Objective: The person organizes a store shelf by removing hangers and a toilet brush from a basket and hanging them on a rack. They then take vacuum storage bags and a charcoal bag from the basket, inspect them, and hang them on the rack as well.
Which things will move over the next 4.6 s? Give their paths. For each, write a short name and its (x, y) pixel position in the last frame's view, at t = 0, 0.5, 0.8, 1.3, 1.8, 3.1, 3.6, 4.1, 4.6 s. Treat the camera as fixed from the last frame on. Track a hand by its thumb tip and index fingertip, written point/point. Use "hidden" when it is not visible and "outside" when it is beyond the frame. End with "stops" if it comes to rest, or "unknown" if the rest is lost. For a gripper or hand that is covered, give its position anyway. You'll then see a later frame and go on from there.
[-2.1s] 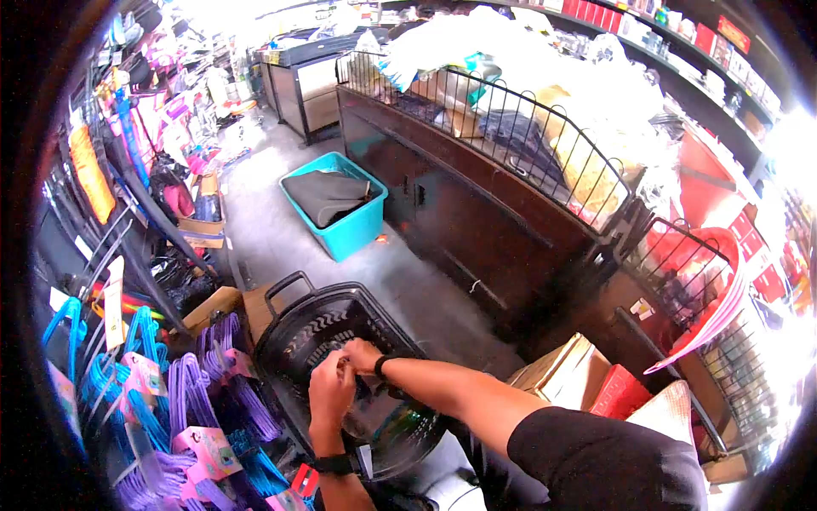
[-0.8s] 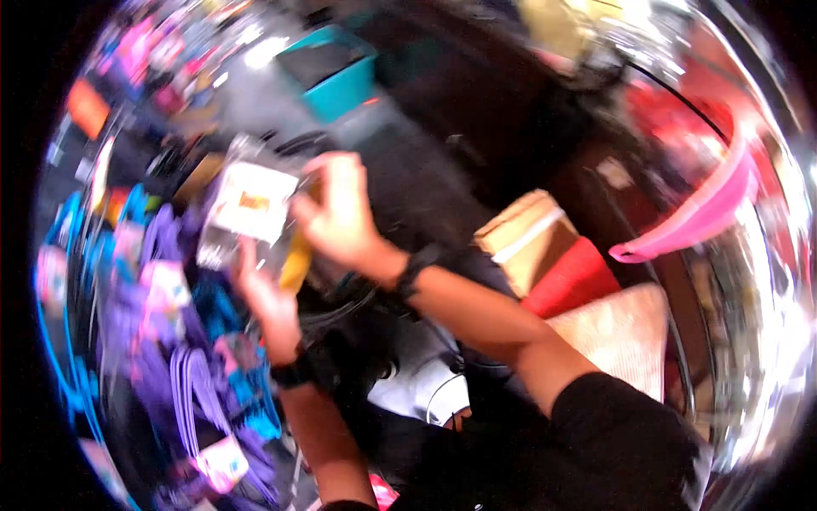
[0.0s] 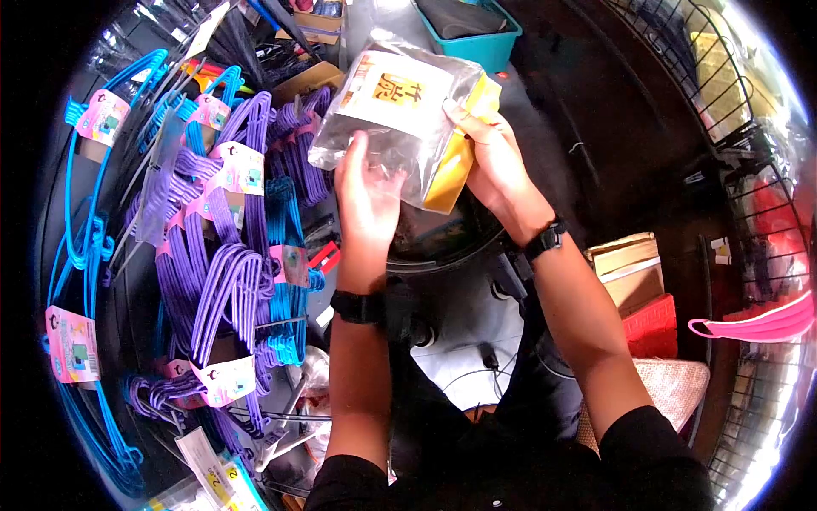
gray charcoal packet with yellow header: (403, 121) (425, 128) (358, 90) (381, 88) (379, 86) (392, 85) (390, 84) (373, 135) (343, 506)
left hand: (349, 138)/(362, 130) (377, 164)/(384, 147) (363, 143)/(364, 135) (394, 142)/(390, 134) (384, 140)/(383, 130) (335, 138)/(358, 121) (328, 139)/(352, 123) (344, 223)/(344, 210) outside
right hand: (451, 106)/(443, 95) (475, 98)/(463, 95) (461, 107)/(442, 97) (431, 119)/(426, 105) (432, 121)/(427, 107) (429, 123)/(422, 102) (427, 125)/(423, 101) (433, 177)/(418, 139) outside/(355, 490)

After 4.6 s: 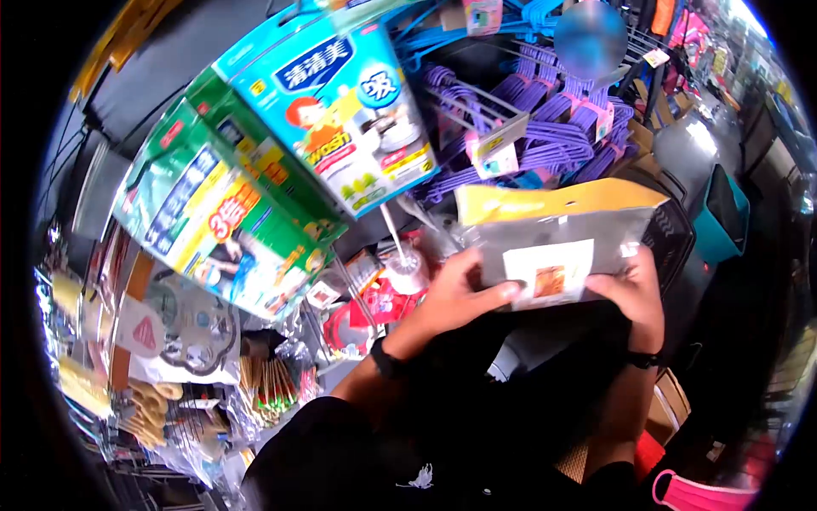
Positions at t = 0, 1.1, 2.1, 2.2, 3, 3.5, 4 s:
gray charcoal packet with yellow header: (559, 245) (313, 396) (336, 369) (334, 368) (333, 364) (339, 364) (341, 363)
left hand: (513, 287)/(510, 261) (299, 390)/(298, 384) (326, 365)/(329, 364) (325, 362)/(329, 360) (321, 358)/(327, 362) (322, 355)/(327, 357) (323, 356)/(325, 355)
right hand: (587, 279)/(588, 245) (322, 396)/(319, 375) (349, 354)/(354, 351) (348, 351)/(352, 347) (348, 345)/(354, 343) stops

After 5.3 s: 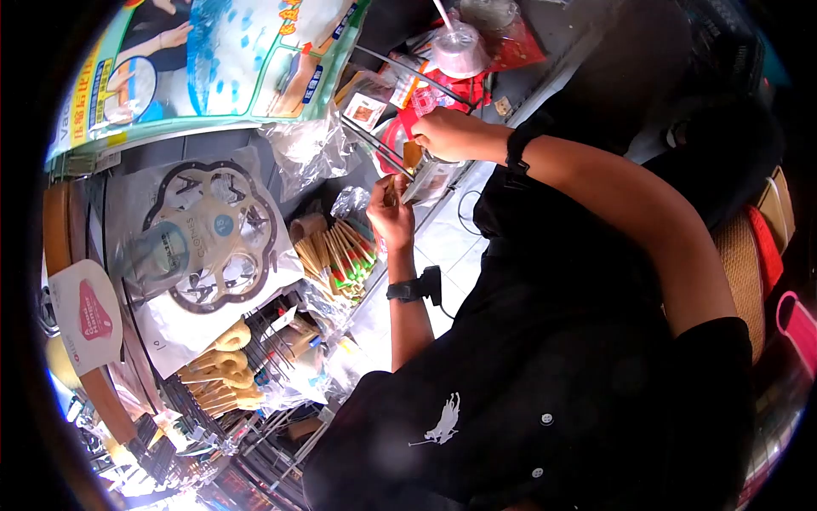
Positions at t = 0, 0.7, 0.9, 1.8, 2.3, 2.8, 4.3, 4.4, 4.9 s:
gray charcoal packet with yellow header: (424, 172) (385, 144) (373, 130) hidden hidden hidden hidden hidden hidden
left hand: (397, 177)/(399, 178) (353, 136)/(351, 139) (341, 126)/(338, 129) (759, 91)/(766, 79) unknown
right hand: (422, 140)/(427, 140) (380, 108)/(382, 110) (368, 102)/(367, 90) unknown

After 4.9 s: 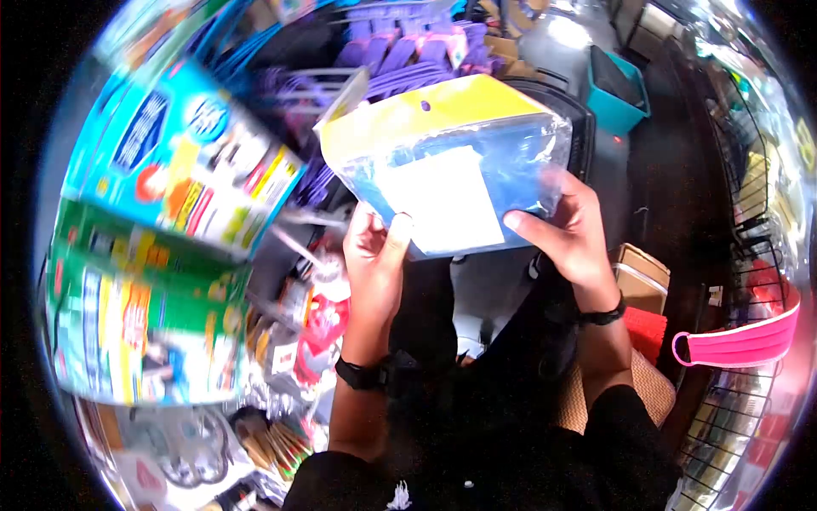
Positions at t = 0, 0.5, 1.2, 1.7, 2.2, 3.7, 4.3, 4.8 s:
blue packet with yellow header: (447, 166) (266, 414) (314, 435) (323, 409) (320, 390) (295, 374) (284, 370) (302, 404)
left hand: (404, 215)/(395, 190) (264, 445)/(249, 412) (314, 438)/(311, 434) (324, 413)/(321, 409) (315, 396)/(312, 393) (284, 382)/(282, 378) (280, 393)/(263, 386) (350, 415)/(353, 403)
right hand: (508, 220)/(512, 183) (330, 429)/(311, 430) (323, 431)/(304, 425) (337, 403)/(336, 401) (325, 381)/(322, 380) (297, 369)/(300, 368) (297, 364)/(287, 347) (378, 406)/(380, 402)

